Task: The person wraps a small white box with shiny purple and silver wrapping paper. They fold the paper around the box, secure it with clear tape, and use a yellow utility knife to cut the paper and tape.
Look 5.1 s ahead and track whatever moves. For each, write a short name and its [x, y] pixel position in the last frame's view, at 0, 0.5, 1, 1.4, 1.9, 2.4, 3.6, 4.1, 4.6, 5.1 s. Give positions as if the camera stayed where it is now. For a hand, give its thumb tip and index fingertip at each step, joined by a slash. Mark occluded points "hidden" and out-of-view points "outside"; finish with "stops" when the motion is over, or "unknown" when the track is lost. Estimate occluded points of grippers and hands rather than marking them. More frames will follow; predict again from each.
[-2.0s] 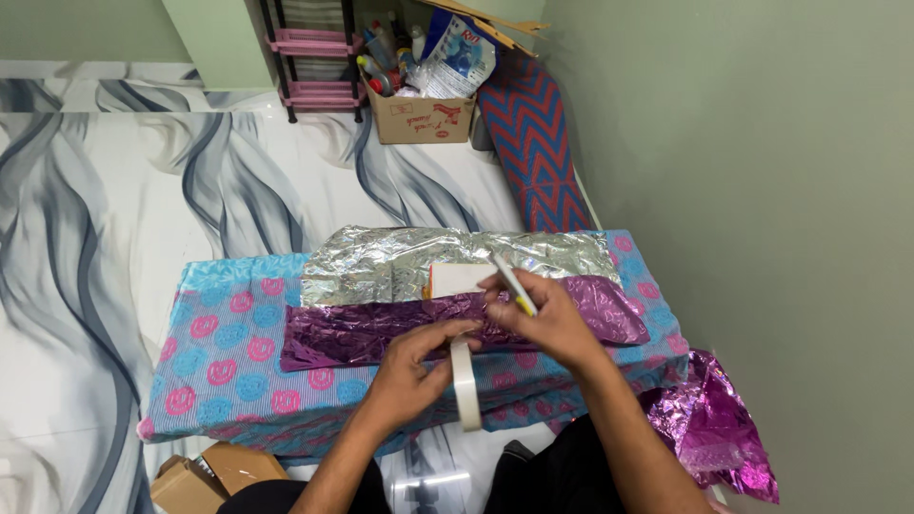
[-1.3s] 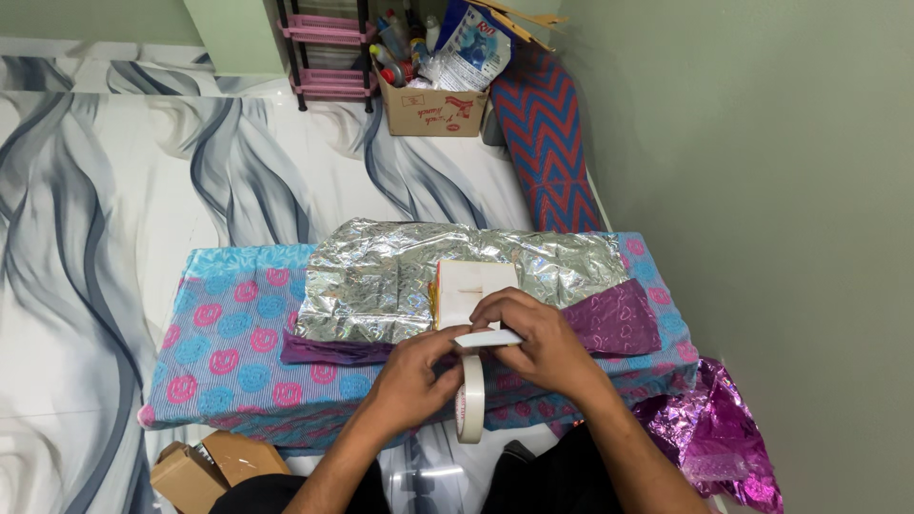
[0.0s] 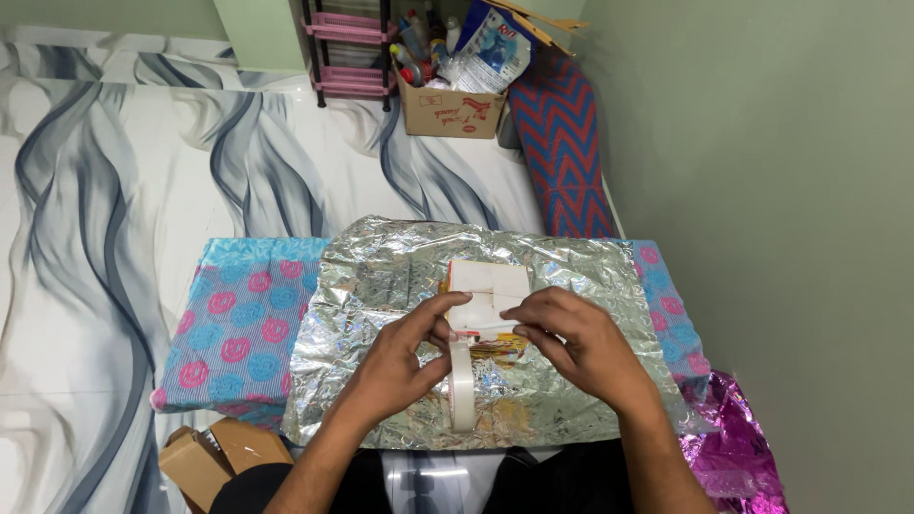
roll of clear tape: [461, 385] [453, 378] [442, 367] [441, 368] [448, 366] [451, 358] [477, 397] [476, 397] [474, 396] [477, 404]
yellow and white utility knife: [490, 328] [511, 296] [488, 306] [485, 307] [479, 315] [475, 310] [505, 322] [506, 325] [550, 273] [539, 246]
left hand: [454, 361]/[468, 296] [440, 357]/[454, 286] [432, 348]/[441, 279] [436, 347]/[442, 277] [437, 349]/[449, 280] [442, 344]/[445, 277] [469, 376]/[477, 306] [467, 378]/[479, 306] [465, 377]/[474, 324] [471, 382]/[485, 337]
right hand: [523, 334]/[513, 317] [520, 313]/[504, 299] [501, 320]/[491, 297] [506, 320]/[492, 305] [508, 324]/[496, 303] [504, 321]/[487, 295] [499, 339]/[486, 306] [499, 339]/[494, 322] [526, 293]/[524, 283] [528, 266]/[537, 240]

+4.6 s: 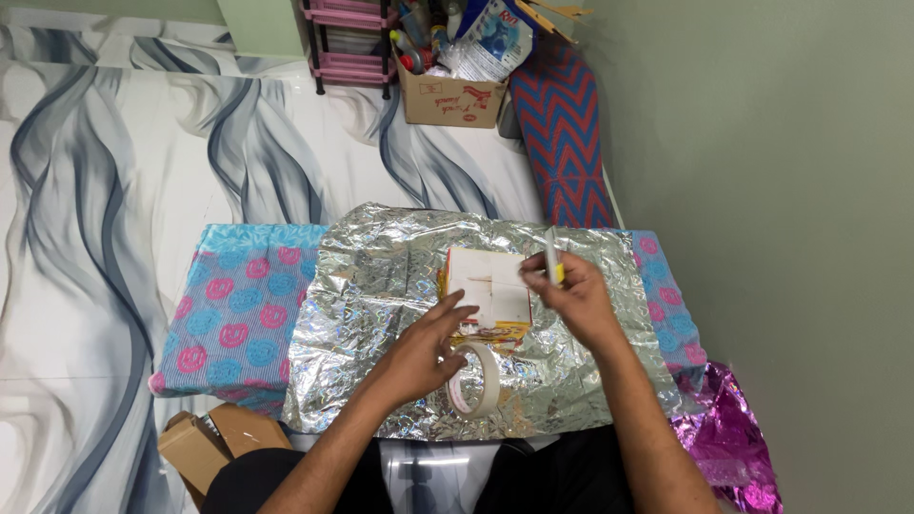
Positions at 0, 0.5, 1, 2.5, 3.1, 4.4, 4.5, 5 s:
yellow and white utility knife: [553, 260] [542, 234] [518, 247] stops
right hand: [528, 280]/[527, 270] [530, 254]/[540, 228] [521, 260]/[519, 227] [510, 272]/[519, 228] stops

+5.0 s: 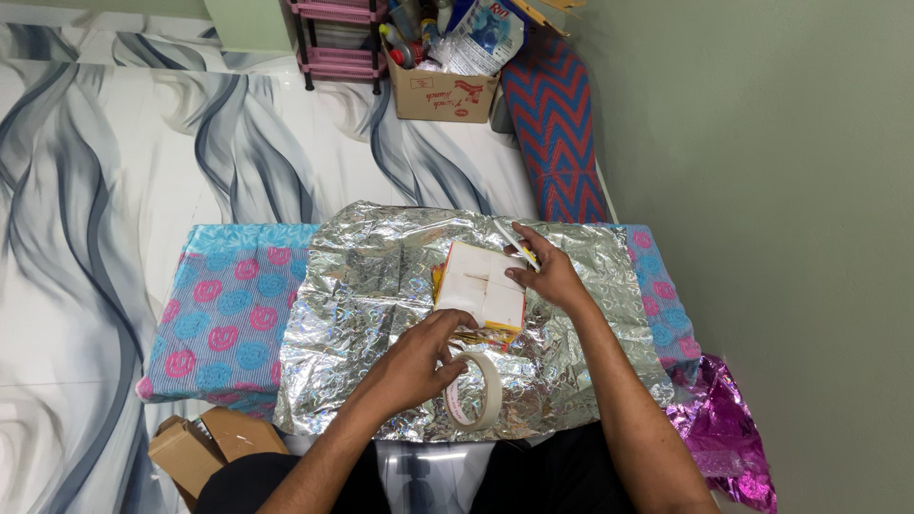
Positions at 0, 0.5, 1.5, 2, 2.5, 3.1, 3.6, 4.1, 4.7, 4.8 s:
roll of clear tape: [473, 391] [471, 391] [460, 370] [461, 376] [464, 372] [481, 370] [462, 372] [445, 355] [452, 361] [452, 360]
yellow and white utility knife: [518, 246] [521, 253] [515, 296] [495, 307] [475, 329] [498, 309] [515, 267] [495, 294] [483, 313] [484, 312]
left hand: [466, 368]/[469, 327] [465, 368]/[468, 327] [452, 338]/[439, 305] [459, 343]/[446, 315] [455, 344]/[460, 309] [460, 353]/[469, 313] [454, 345]/[470, 313] [430, 329]/[439, 292] [438, 338]/[446, 291] [440, 337]/[446, 290]
right hand: [507, 274]/[514, 225] [511, 286]/[508, 234] [492, 330]/[479, 313] [477, 338]/[473, 335] [481, 331]/[471, 312] [495, 322]/[479, 301] [527, 281]/[501, 278] [518, 310]/[504, 292] [518, 322]/[503, 300] [518, 320]/[502, 299]

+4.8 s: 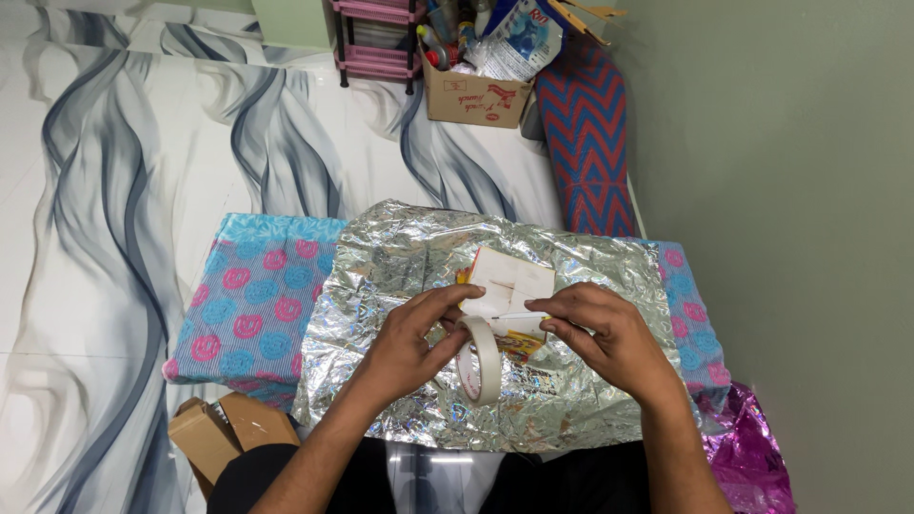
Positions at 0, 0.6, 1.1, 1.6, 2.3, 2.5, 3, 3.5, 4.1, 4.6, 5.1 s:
roll of clear tape: [478, 361] [481, 358] [481, 356] [478, 349] [493, 378] [495, 381] [495, 381] [496, 385] [492, 394] [489, 400] [486, 403]
yellow and white utility knife: [513, 316] [509, 312] [508, 310] [505, 306] [545, 302] [529, 312] [532, 313] [533, 295] [502, 248] [500, 259] [505, 262]
left hand: [467, 337]/[476, 291] [464, 335]/[476, 292] [464, 334]/[474, 288] [462, 332]/[472, 278] [479, 354]/[499, 303] [483, 356]/[499, 305] [484, 357]/[499, 307] [485, 361]/[498, 311] [482, 370]/[493, 341] [480, 373]/[487, 346] [477, 377]/[482, 353]
right hand: [547, 327]/[532, 304] [539, 324]/[530, 302] [538, 321]/[531, 301] [536, 317]/[531, 293] [518, 324]/[513, 291] [519, 329]/[507, 299] [517, 328]/[514, 310] [516, 313]/[513, 302] [512, 262]/[509, 219] [516, 272]/[504, 229] [508, 279]/[503, 243]

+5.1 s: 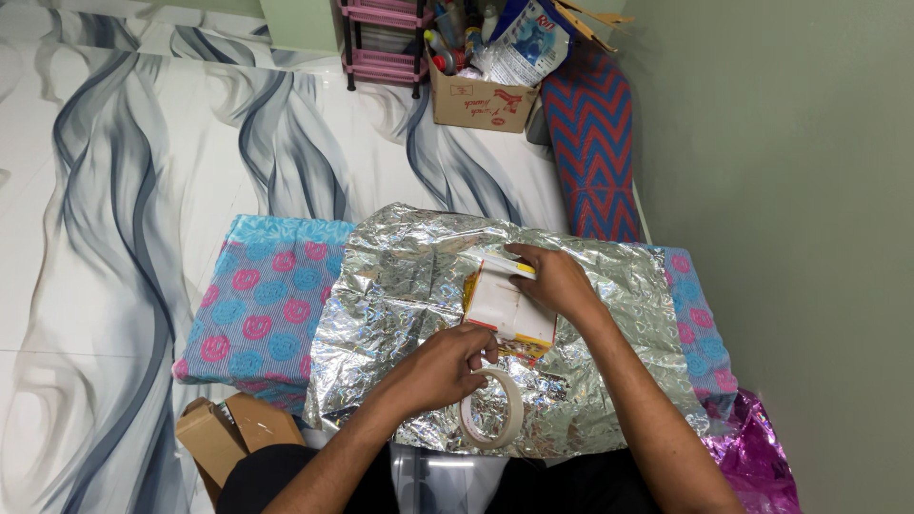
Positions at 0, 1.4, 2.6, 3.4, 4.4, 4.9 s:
roll of clear tape: [491, 408] [495, 379] [506, 393] [501, 413] [470, 359] [472, 361]
yellow and white utility knife: [510, 266] [548, 330] [548, 307] [548, 312] [536, 296] [504, 320]
left hand: [483, 382]/[487, 358] [493, 347]/[491, 332] [503, 368]/[516, 345] [508, 392]/[530, 346] [457, 333]/[477, 285] [458, 338]/[474, 286]
right hand: [513, 283]/[507, 247] [525, 352]/[517, 341] [528, 332]/[524, 334] [534, 338]/[533, 339] [548, 316]/[535, 301] [533, 336]/[520, 311]

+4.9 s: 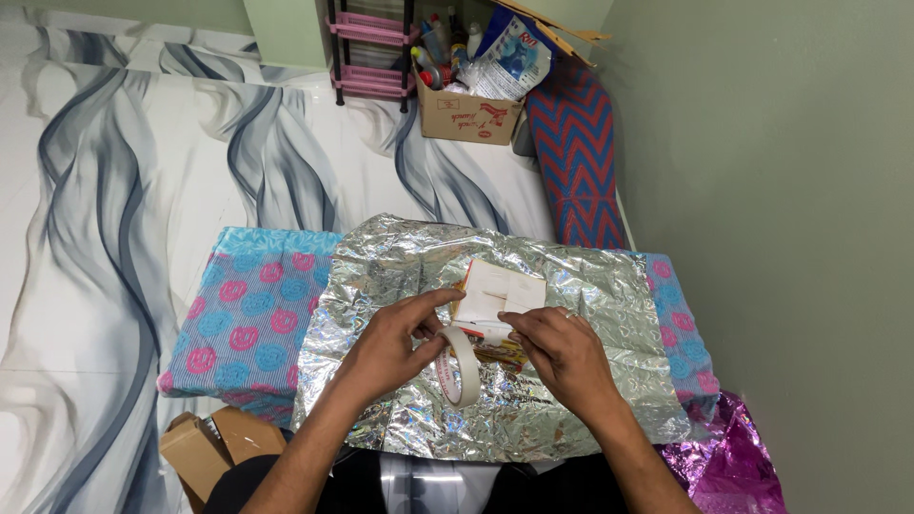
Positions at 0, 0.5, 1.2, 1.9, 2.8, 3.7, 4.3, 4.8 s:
roll of clear tape: [457, 366] [458, 366] [462, 372] [480, 405] [480, 406] [492, 423] [486, 429] [483, 430]
yellow and white utility knife: [488, 326] [488, 328] [577, 290] [547, 338] [543, 341] [534, 255] [519, 264] [514, 266]
left hand: [443, 343]/[459, 292] [445, 345]/[460, 294] [448, 348]/[464, 283] [473, 377]/[498, 326] [473, 378]/[496, 327] [484, 393]/[497, 371] [477, 399]/[487, 380] [475, 398]/[485, 380]
right hand: [517, 340]/[504, 316] [514, 343]/[501, 316] [565, 299]/[562, 286] [513, 357]/[509, 327] [521, 357]/[514, 336] [521, 265]/[527, 259] [518, 276]/[517, 264] [514, 281]/[515, 244]

